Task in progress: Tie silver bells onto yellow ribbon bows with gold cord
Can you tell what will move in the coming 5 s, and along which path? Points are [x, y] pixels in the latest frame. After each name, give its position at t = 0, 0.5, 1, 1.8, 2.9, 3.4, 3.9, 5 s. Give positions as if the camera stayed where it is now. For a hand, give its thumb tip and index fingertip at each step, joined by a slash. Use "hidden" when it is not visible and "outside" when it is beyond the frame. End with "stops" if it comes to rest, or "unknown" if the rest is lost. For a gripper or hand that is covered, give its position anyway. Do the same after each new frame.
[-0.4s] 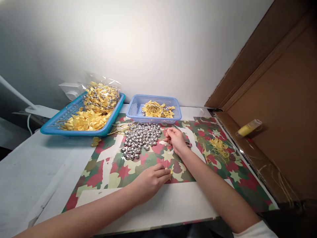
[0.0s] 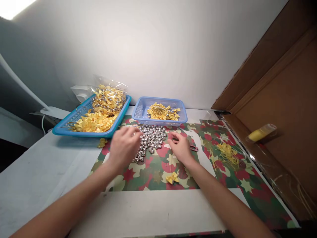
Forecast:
gold cord piece: hidden hidden hidden [155, 148] [160, 151] [162, 156] [166, 160] [164, 160]
left hand: [141, 141]/[144, 141] [128, 126]/[129, 134] unknown
right hand: [168, 139]/[168, 133] [175, 147]/[170, 145] [168, 153]/[165, 145] [166, 153]/[164, 156] [165, 156]/[163, 155] [167, 155]/[165, 152] [168, 154]/[170, 155] [165, 156]/[168, 156]

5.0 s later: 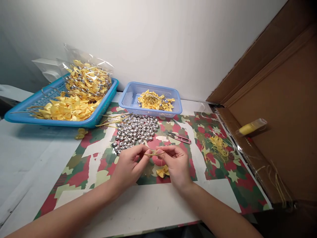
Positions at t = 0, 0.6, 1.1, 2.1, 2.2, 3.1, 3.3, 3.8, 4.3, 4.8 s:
yellow ribbon bow with silver bell: [163, 172] [163, 172] [163, 172] [163, 172] [163, 172] [163, 172] [163, 172] [163, 172] [165, 168] [158, 162]
gold cord piece: [154, 154] [156, 155] [155, 155] [156, 161] [155, 162] [156, 166] [160, 162] [170, 161] [169, 161] [169, 155]
left hand: [150, 150]/[150, 160] [152, 153]/[154, 158] [152, 152]/[153, 158] [152, 154]/[152, 157] [151, 153]/[152, 158] [156, 158]/[155, 162] [159, 167]/[157, 166] [163, 170]/[161, 167] [166, 163]/[164, 164] [159, 161]/[157, 166]
right hand: [156, 150]/[159, 150] [158, 148]/[161, 151] [157, 149]/[160, 151] [157, 151]/[159, 153] [157, 152]/[159, 152] [160, 156]/[162, 165] [163, 155]/[166, 164] [177, 160]/[182, 165] [172, 165]/[176, 173] [168, 156]/[170, 164]

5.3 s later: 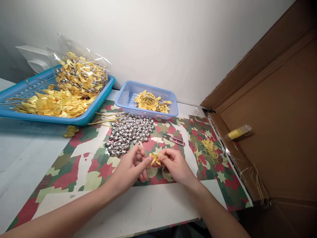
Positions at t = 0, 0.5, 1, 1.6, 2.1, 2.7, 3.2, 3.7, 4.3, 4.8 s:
yellow ribbon bow with silver bell: [155, 159] [153, 161] [155, 160] [155, 161] [154, 160] [154, 159] [153, 161] [151, 166] [151, 167] [151, 163]
gold cord piece: [158, 155] [157, 157] [159, 164] [160, 167] [158, 169] [157, 168] [149, 163] stops
left hand: [155, 156]/[148, 160] [154, 156]/[153, 160] [150, 162]/[153, 162] [158, 159]/[154, 163] [158, 163]/[155, 162] [159, 162]/[156, 164] [156, 164]/[152, 168] [157, 167]/[150, 173] [155, 165]/[150, 171] [154, 161]/[149, 166]
right hand: [157, 156]/[160, 162] [157, 158]/[160, 166] [158, 158]/[157, 166] [158, 160]/[160, 168] [159, 159]/[160, 167] [157, 160]/[159, 167] [156, 163]/[155, 169] [155, 161]/[154, 168] [154, 161]/[151, 163] [163, 161]/[162, 168]

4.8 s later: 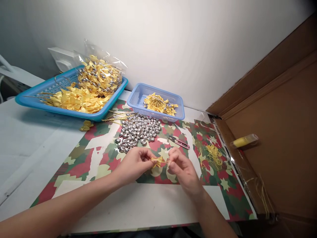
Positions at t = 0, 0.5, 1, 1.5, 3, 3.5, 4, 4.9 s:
yellow ribbon bow with silver bell: [158, 161] [156, 155] [157, 152] [159, 155] [158, 158] [153, 151] [157, 153] [154, 151]
gold cord piece: [155, 161] [152, 155] [151, 151] [150, 157] [147, 158] [146, 151] [150, 167] [146, 150]
left hand: [160, 160]/[155, 164] [153, 154]/[151, 158] [157, 151]/[152, 155] [159, 154]/[154, 157] [158, 159]/[151, 161] [154, 150]/[150, 154] [156, 156]/[152, 159] [155, 150]/[149, 154]
right hand: [170, 161]/[169, 167] [188, 160]/[184, 165] [175, 174]/[172, 180] [173, 161]/[168, 167] [161, 143]/[158, 136] [163, 158]/[160, 161] [161, 163]/[169, 167] [167, 159]/[170, 166]

